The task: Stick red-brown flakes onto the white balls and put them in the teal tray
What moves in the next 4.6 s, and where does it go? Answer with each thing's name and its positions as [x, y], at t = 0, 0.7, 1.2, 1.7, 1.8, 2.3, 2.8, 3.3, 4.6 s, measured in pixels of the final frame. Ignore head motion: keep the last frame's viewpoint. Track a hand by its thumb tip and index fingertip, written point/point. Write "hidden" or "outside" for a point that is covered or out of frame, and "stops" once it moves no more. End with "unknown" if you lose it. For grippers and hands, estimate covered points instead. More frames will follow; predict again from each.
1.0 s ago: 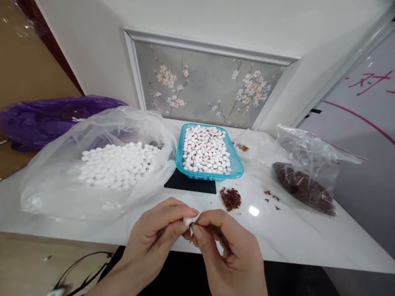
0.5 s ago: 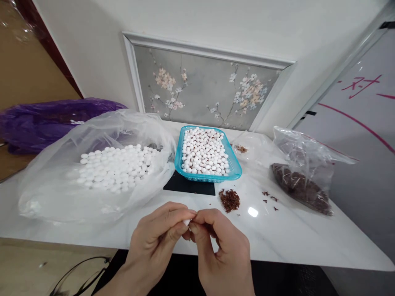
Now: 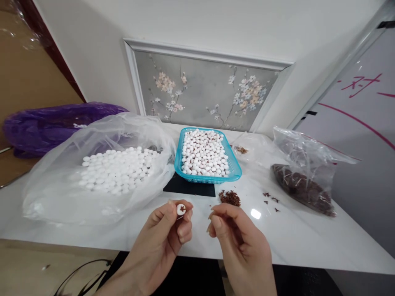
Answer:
small white ball: hidden hidden hidden hidden hidden [158, 187] [184, 209] [188, 212] [187, 214]
red-brown flake: hidden hidden hidden hidden hidden [214, 205] [193, 218] stops
left hand: [178, 198]/[189, 210] [200, 157]/[195, 139] [114, 162]/[121, 158] [125, 183]/[133, 183] [129, 182]/[137, 183] [157, 190]/[159, 184] [183, 205]/[189, 202] [187, 208]/[191, 210] [187, 210]/[190, 211]
right hand: [217, 219]/[212, 215] [242, 198]/[235, 196] [230, 197]/[226, 204] [231, 198]/[228, 202] [234, 197]/[228, 197] [220, 205]/[215, 206] [199, 217]/[198, 225] [196, 218]/[196, 223] [193, 219]/[192, 221]

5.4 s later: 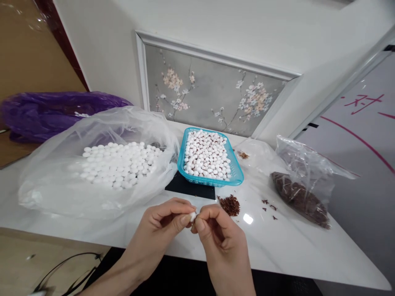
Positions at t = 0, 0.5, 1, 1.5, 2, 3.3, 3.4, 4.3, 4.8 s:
small white ball: [193, 216] [191, 216] [189, 214] [186, 215] [186, 214] [193, 212] [198, 208] [205, 205] [210, 206]
red-brown flake: hidden hidden [189, 218] hidden hidden hidden [198, 211] hidden hidden
left hand: [192, 216]/[195, 216] [191, 216]/[195, 219] [190, 210]/[194, 217] [183, 217]/[188, 211] [185, 213]/[187, 212] [198, 212]/[198, 209] [202, 215]/[203, 206] [212, 205]/[214, 205] [213, 211]/[215, 199]
right hand: [198, 217]/[198, 228] [197, 216]/[197, 226] [196, 214]/[200, 210] [210, 216]/[206, 219] [241, 214]/[238, 212] [240, 208]/[235, 208] [232, 203]/[225, 202] [235, 204]/[229, 202] [235, 184]/[232, 186]

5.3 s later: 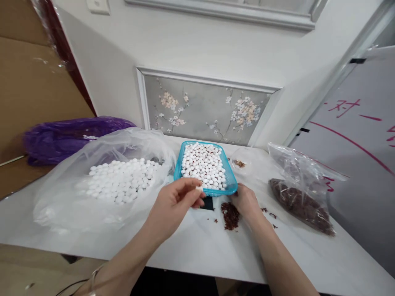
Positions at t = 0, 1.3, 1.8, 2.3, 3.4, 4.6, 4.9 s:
small white ball: hidden [180, 220] [183, 222] [186, 225] [187, 224] [186, 221] [188, 227]
left hand: [201, 190]/[203, 186] [178, 219]/[184, 214] [184, 223]/[187, 221] [184, 226]/[187, 219] [185, 221]/[192, 219] [183, 222]/[189, 215] [188, 238]/[192, 224]
right hand: [227, 189]/[228, 185] [201, 227]/[195, 227] [195, 224]/[193, 235] [195, 227]/[193, 236] [203, 220]/[205, 211] [217, 209]/[212, 213] [220, 211]/[213, 214]

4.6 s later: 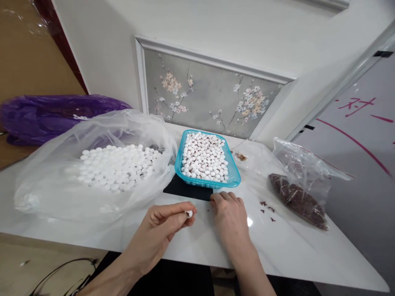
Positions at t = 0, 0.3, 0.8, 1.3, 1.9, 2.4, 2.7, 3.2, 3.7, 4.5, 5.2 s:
small white ball: [189, 214] [192, 221] [188, 219] [201, 189] [203, 184] hidden hidden hidden hidden hidden hidden
small white ball: hidden hidden hidden hidden hidden hidden hidden [156, 209] [186, 211] [187, 215] [187, 218]
left hand: [186, 214]/[192, 208] [192, 232]/[197, 218] [189, 226]/[195, 219] [206, 196]/[208, 183] [203, 187]/[214, 178] [128, 182]/[142, 179] [127, 189]/[133, 191] [157, 208]/[161, 202] [186, 209]/[188, 208] [188, 210]/[190, 214] [188, 213]/[187, 215]
right hand: [217, 201]/[212, 205] [220, 203]/[213, 205] [225, 210]/[215, 210] [218, 222]/[208, 219] [209, 224]/[197, 220] [205, 225]/[199, 223] [206, 225]/[202, 228] [193, 227]/[188, 230] [197, 223]/[197, 226] [195, 220]/[193, 228] [193, 218]/[193, 228]

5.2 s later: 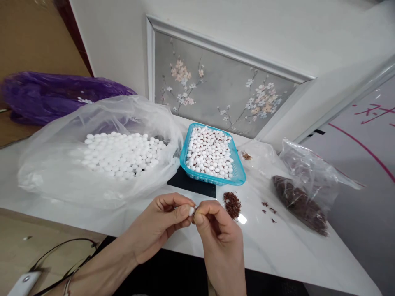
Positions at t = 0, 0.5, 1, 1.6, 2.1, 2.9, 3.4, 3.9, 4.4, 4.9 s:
small white ball: [191, 211] [191, 213] [190, 212] [192, 209] [193, 215] [196, 219] [195, 216] [193, 216] stops
red-brown flake: hidden hidden hidden [194, 213] [198, 218] [198, 221] [198, 223] [198, 220] [197, 218] [197, 216]
left hand: [193, 207]/[192, 208] [193, 208]/[192, 209] [193, 210]/[194, 211] [191, 207]/[196, 205] [195, 213]/[199, 212] [197, 219]/[200, 222] [195, 213]/[200, 215] [192, 216]/[196, 217] [193, 213]/[198, 216] [190, 216]/[197, 206]
right hand: [198, 212]/[197, 222] [196, 212]/[196, 220] [193, 209]/[195, 213] [201, 218]/[198, 217] [204, 218]/[201, 229] [213, 217]/[211, 228] [205, 217]/[202, 229] [200, 215]/[199, 225] [194, 210]/[197, 215] [200, 222]/[198, 220]

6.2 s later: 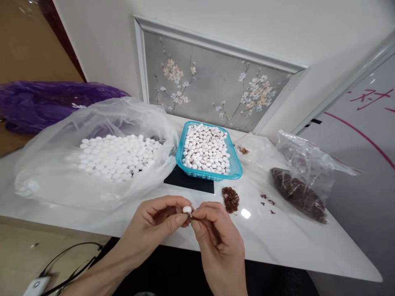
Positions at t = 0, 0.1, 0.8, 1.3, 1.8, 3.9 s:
left hand: [185, 217]/[190, 211] [183, 216]/[189, 210] [186, 213]/[188, 202] [183, 211]/[187, 200] [183, 208]/[186, 200] [108, 165]/[119, 166]
right hand: [196, 222]/[192, 221] [197, 221]/[191, 217] [198, 216]/[188, 207] [196, 215]/[188, 208] [195, 215]/[186, 209] [212, 207]/[209, 207]

